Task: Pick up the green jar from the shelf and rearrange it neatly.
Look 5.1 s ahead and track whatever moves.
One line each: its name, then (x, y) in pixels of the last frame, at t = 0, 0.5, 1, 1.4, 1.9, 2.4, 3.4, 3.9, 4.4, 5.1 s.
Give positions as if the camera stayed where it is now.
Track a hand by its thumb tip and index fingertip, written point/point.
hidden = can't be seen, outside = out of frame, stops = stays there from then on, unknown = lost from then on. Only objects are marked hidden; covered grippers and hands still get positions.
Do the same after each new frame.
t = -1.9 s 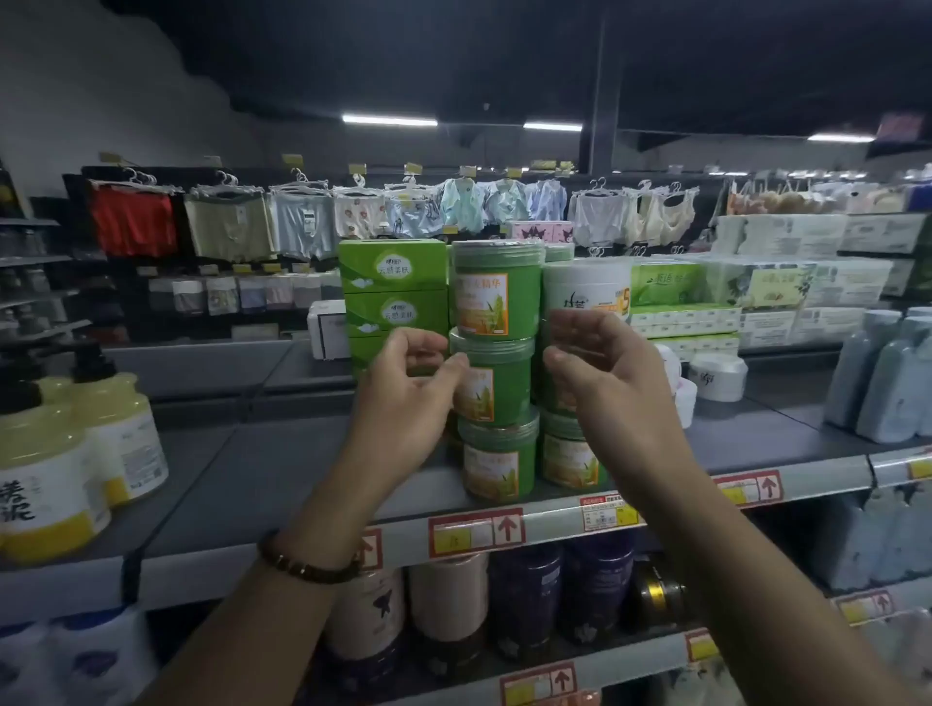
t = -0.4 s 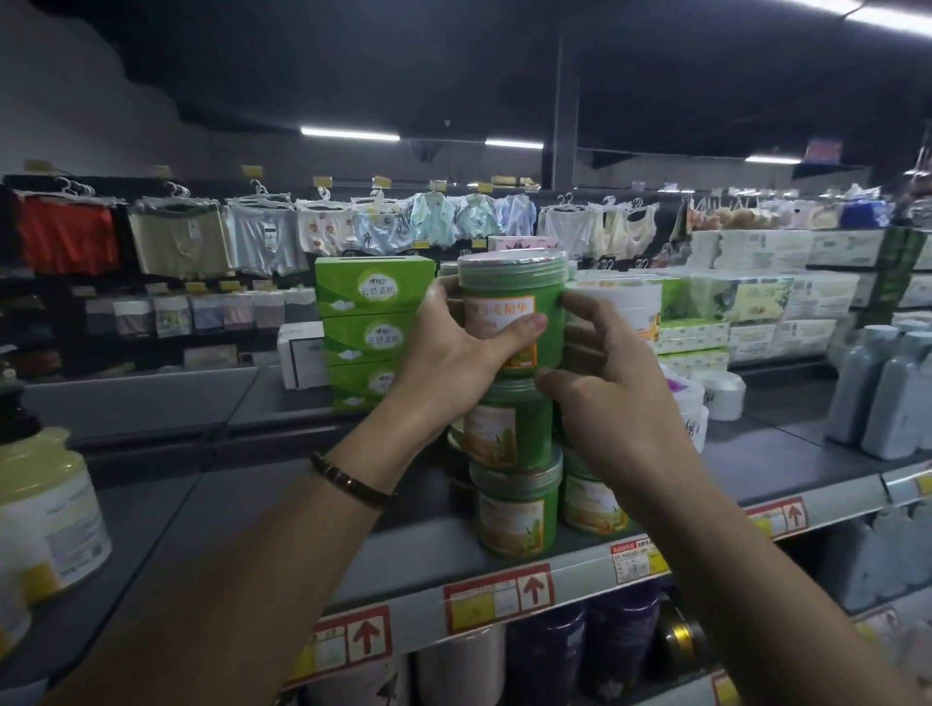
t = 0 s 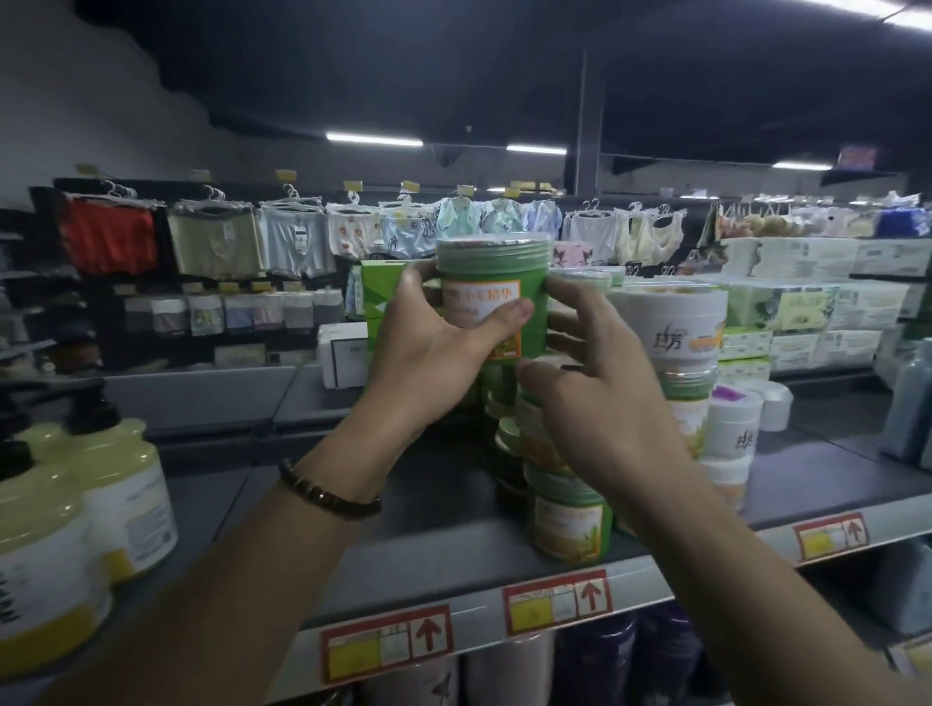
green jar with orange label: (492, 296) (334, 358) (281, 411) (274, 444) (270, 466) (263, 456) (250, 467) stops
green jar with orange label: (536, 429) (536, 429) (536, 429) (536, 429) (536, 429) (536, 429) (536, 429) (562, 413) (563, 410) (488, 381)
left hand: (528, 302)/(456, 263) (379, 363)/(313, 332) (246, 400)/(271, 387) (230, 495)/(254, 424) (237, 507)/(264, 454) (257, 493)/(255, 441) (451, 430)/(428, 366) (562, 441)/(530, 383) (542, 441)/(548, 394) (474, 415)/(464, 358)
right hand: (525, 364)/(535, 281) (355, 408)/(388, 341) (303, 448)/(337, 398) (290, 485)/(328, 437) (265, 505)/(320, 454) (253, 499)/(312, 446) (445, 428)/(454, 387) (574, 436)/(613, 388) (558, 449)/(599, 403) (491, 419)/(520, 368)

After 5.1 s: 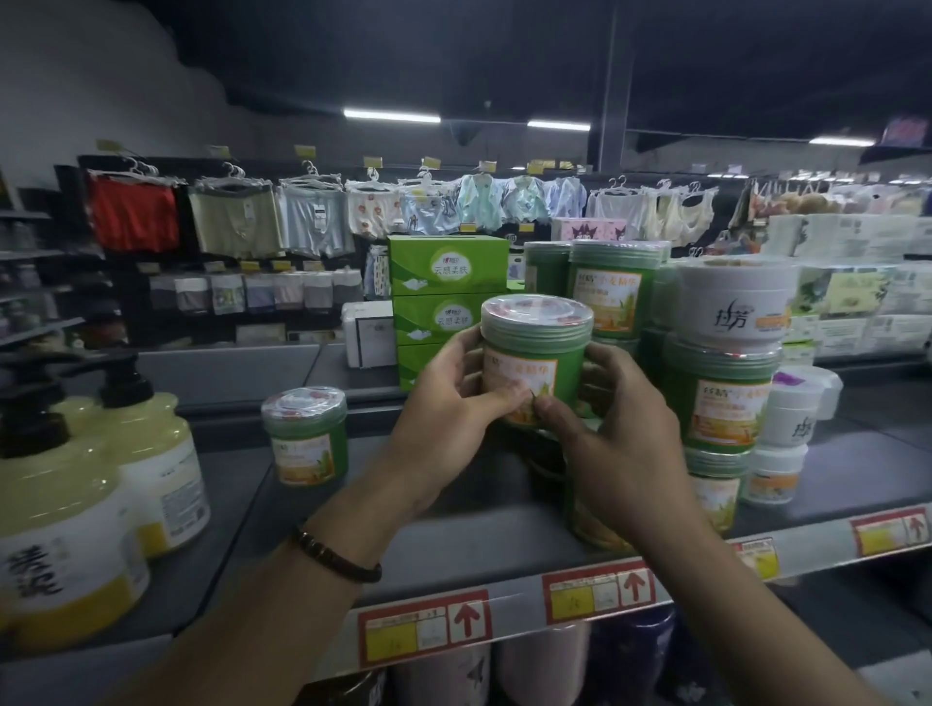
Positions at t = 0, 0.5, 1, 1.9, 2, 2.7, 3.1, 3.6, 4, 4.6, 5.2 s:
green jar with orange label: (534, 360) (399, 348) (314, 347) (297, 364) stops
green jar with orange label: (594, 521) (594, 521) (594, 521) (594, 521) (594, 521) (594, 521) (594, 521) (594, 521) (623, 477) (605, 478) (458, 458)
left hand: (518, 395)/(507, 335) (395, 382)/(359, 322) (315, 371)/(281, 318) (295, 381)/(273, 342) (295, 380)/(272, 342) (286, 385)/(237, 341) (356, 405)/(329, 364) (588, 472)/(552, 424) (647, 508)/(603, 431) (621, 496)/(572, 417) (474, 468)/(423, 400)
right hand: (538, 399)/(568, 346) (404, 380)/(415, 327) (327, 378)/(328, 332) (315, 387)/(319, 349) (315, 386)/(320, 348) (360, 386)/(356, 349) (419, 395)/(412, 368) (585, 431)/(584, 394) (657, 501)/(665, 451) (620, 529)/(629, 442) (483, 483)/(480, 429)

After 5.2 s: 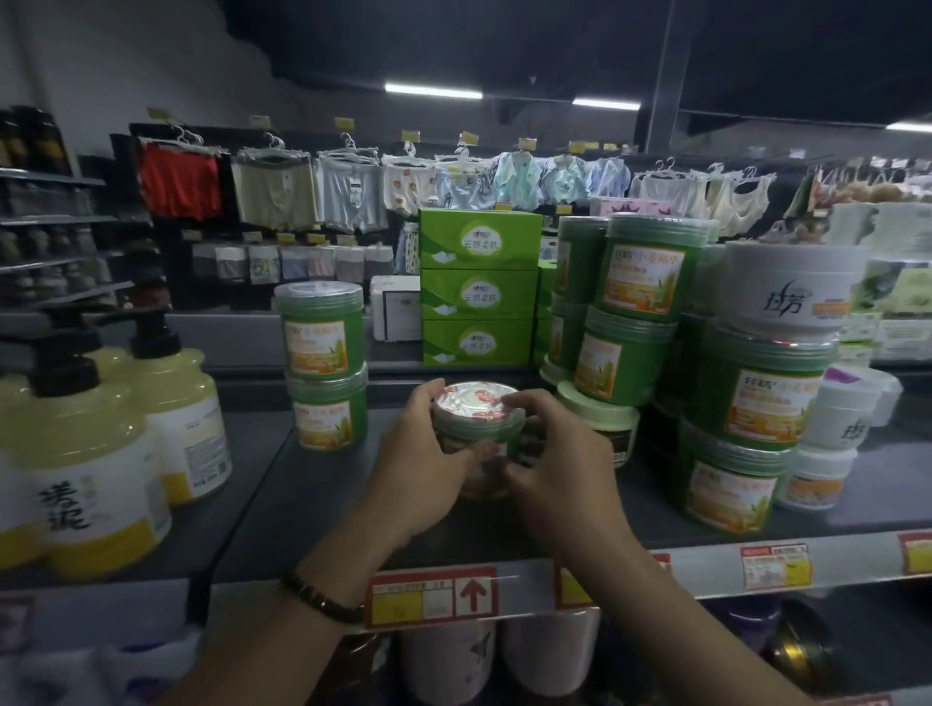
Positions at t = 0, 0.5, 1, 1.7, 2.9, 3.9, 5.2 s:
green jar with orange label: (476, 434) (424, 416) (403, 398) (397, 393) (408, 391) stops
green jar with orange label: (651, 266) (651, 266) (651, 266) (651, 266) (651, 266) (643, 257) (421, 307)
left hand: (492, 445)/(445, 373) (428, 435)/(393, 369) (406, 432)/(392, 388) (390, 432)/(377, 374) (590, 308)/(553, 277) (681, 286)/(606, 247) (447, 344)/(388, 299)
right hand: (500, 460)/(500, 406) (441, 433)/(448, 392) (428, 417)/(426, 376) (423, 409)/(422, 371) (625, 338)/(665, 268) (638, 351)/(670, 268) (454, 388)/(460, 305)

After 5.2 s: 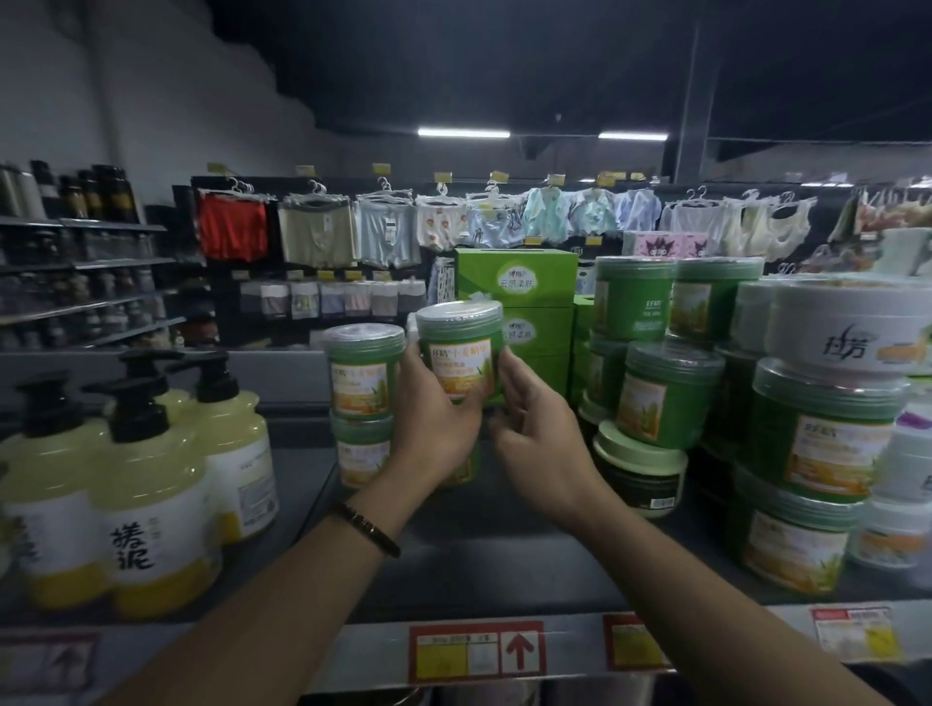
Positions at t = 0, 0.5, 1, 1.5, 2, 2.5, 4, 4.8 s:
green jar with orange label: (462, 349) (451, 367) stops
green jar with orange label: (667, 393) (667, 393) (667, 393) (667, 393) (667, 393) (667, 393) (664, 387) (510, 412)
left hand: (488, 386)/(430, 342) (474, 414)/(415, 362) (461, 442)/(417, 371) (441, 458)/(424, 383) (434, 459)/(419, 383) (457, 450)/(420, 396) (660, 401)/(617, 369) (530, 450)/(486, 393)
right hand: (497, 431)/(500, 347) (495, 458)/(488, 376) (468, 459)/(477, 373) (474, 474)/(467, 373) (479, 474)/(469, 382) (479, 457)/(476, 391) (644, 434)/(682, 385) (514, 446)/(535, 387)

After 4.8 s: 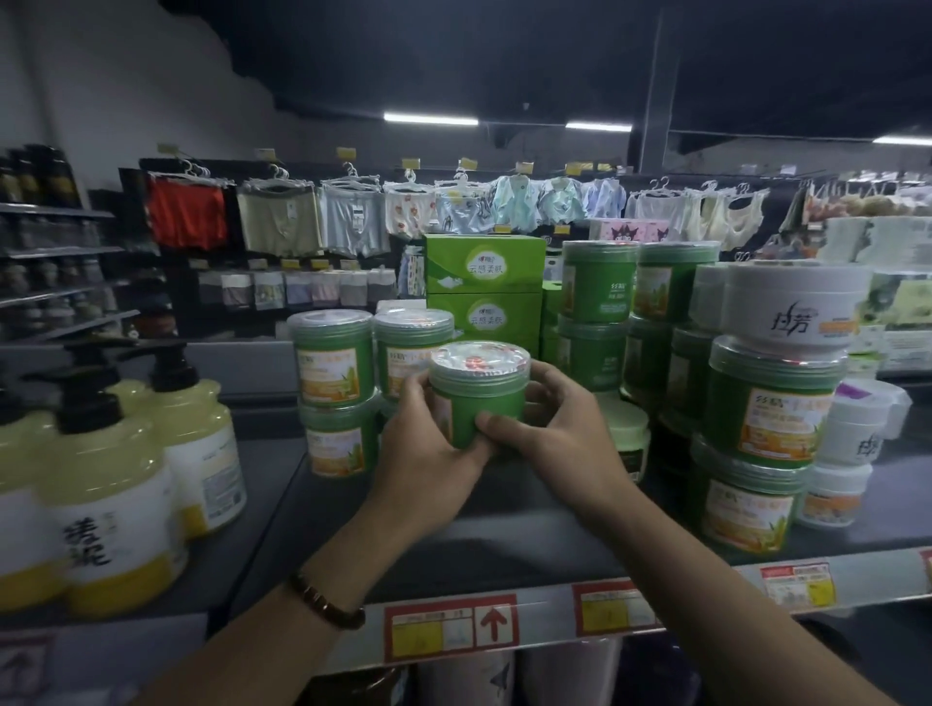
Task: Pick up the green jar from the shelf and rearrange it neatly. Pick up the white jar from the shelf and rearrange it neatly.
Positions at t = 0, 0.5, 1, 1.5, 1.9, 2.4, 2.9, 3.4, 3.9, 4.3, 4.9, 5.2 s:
green jar with orange label: (479, 393) (400, 427) (353, 454) (338, 456) (334, 457) (327, 464) (298, 466) stops
white jar with orange-marked lid: (794, 306) (794, 306) (794, 306) (794, 306) (794, 306) (794, 306) (794, 306) (794, 306) (794, 306) (777, 302) (801, 284) (887, 279)
left hand: (500, 430)/(455, 375) (409, 481)/(375, 408) (358, 510)/(339, 443) (340, 512)/(310, 450) (344, 510)/(302, 428) (331, 491)/(255, 413) (417, 473)/(382, 422) (614, 434)/(587, 382) (765, 366)/(715, 315) (801, 288)/(731, 253) (832, 277)/(759, 236) (923, 264)/(827, 218)
right hand: (483, 426)/(504, 368) (399, 476)/(424, 411) (338, 500)/(373, 432) (323, 501)/(357, 434) (328, 504)/(356, 433) (380, 494)/(382, 439) (451, 470)/(456, 444) (612, 423)/(612, 394) (838, 351)/(864, 322) (840, 313)/(871, 273) (841, 297)/(845, 266) outside/(929, 255)

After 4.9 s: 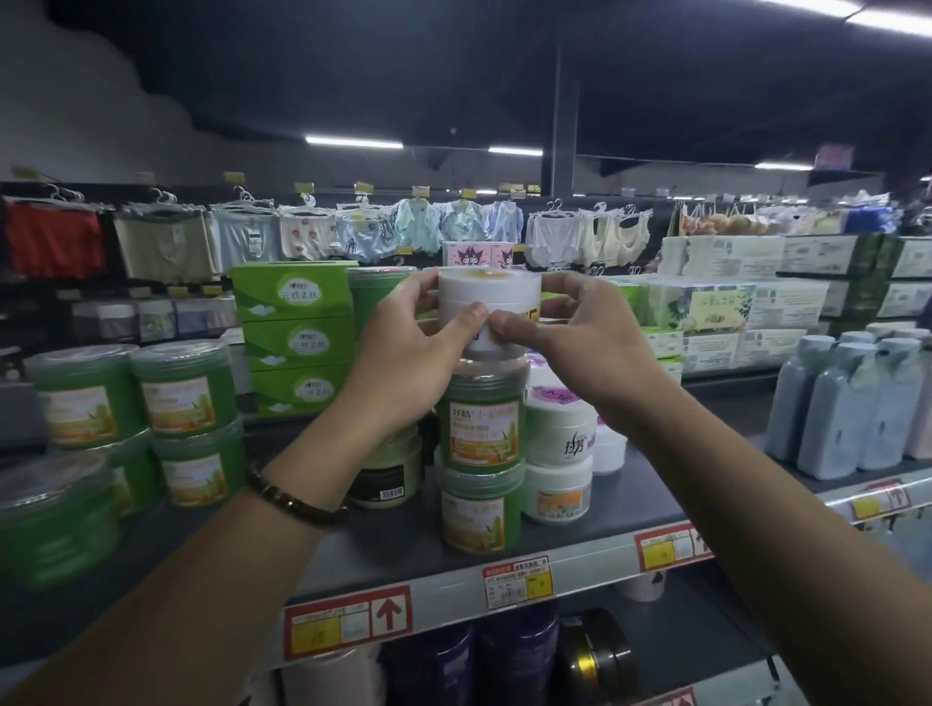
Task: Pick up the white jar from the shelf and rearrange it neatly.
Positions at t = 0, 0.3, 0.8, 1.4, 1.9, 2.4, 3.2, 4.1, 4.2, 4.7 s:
white jar with orange-marked lid: (489, 306) (535, 300) (639, 336) (669, 423) (657, 468) (645, 474) (663, 474) stops
left hand: (479, 300)/(444, 264) (532, 288)/(481, 249) (655, 345)/(597, 281) (687, 488)/(629, 393) (643, 529)/(604, 435) (668, 524)/(597, 444) (656, 527)/(638, 469) (517, 437)/(447, 372) (521, 435)/(446, 369) (517, 434)/(454, 367)
right hand: (492, 318)/(522, 288) (550, 310)/(569, 279) (658, 349)/(670, 310) (685, 443)/(693, 399) (664, 491)/(674, 441) (651, 494)/(661, 440) (654, 454)/(665, 411) (549, 455)/(530, 398) (539, 452)/(524, 399) (533, 447)/(526, 396)

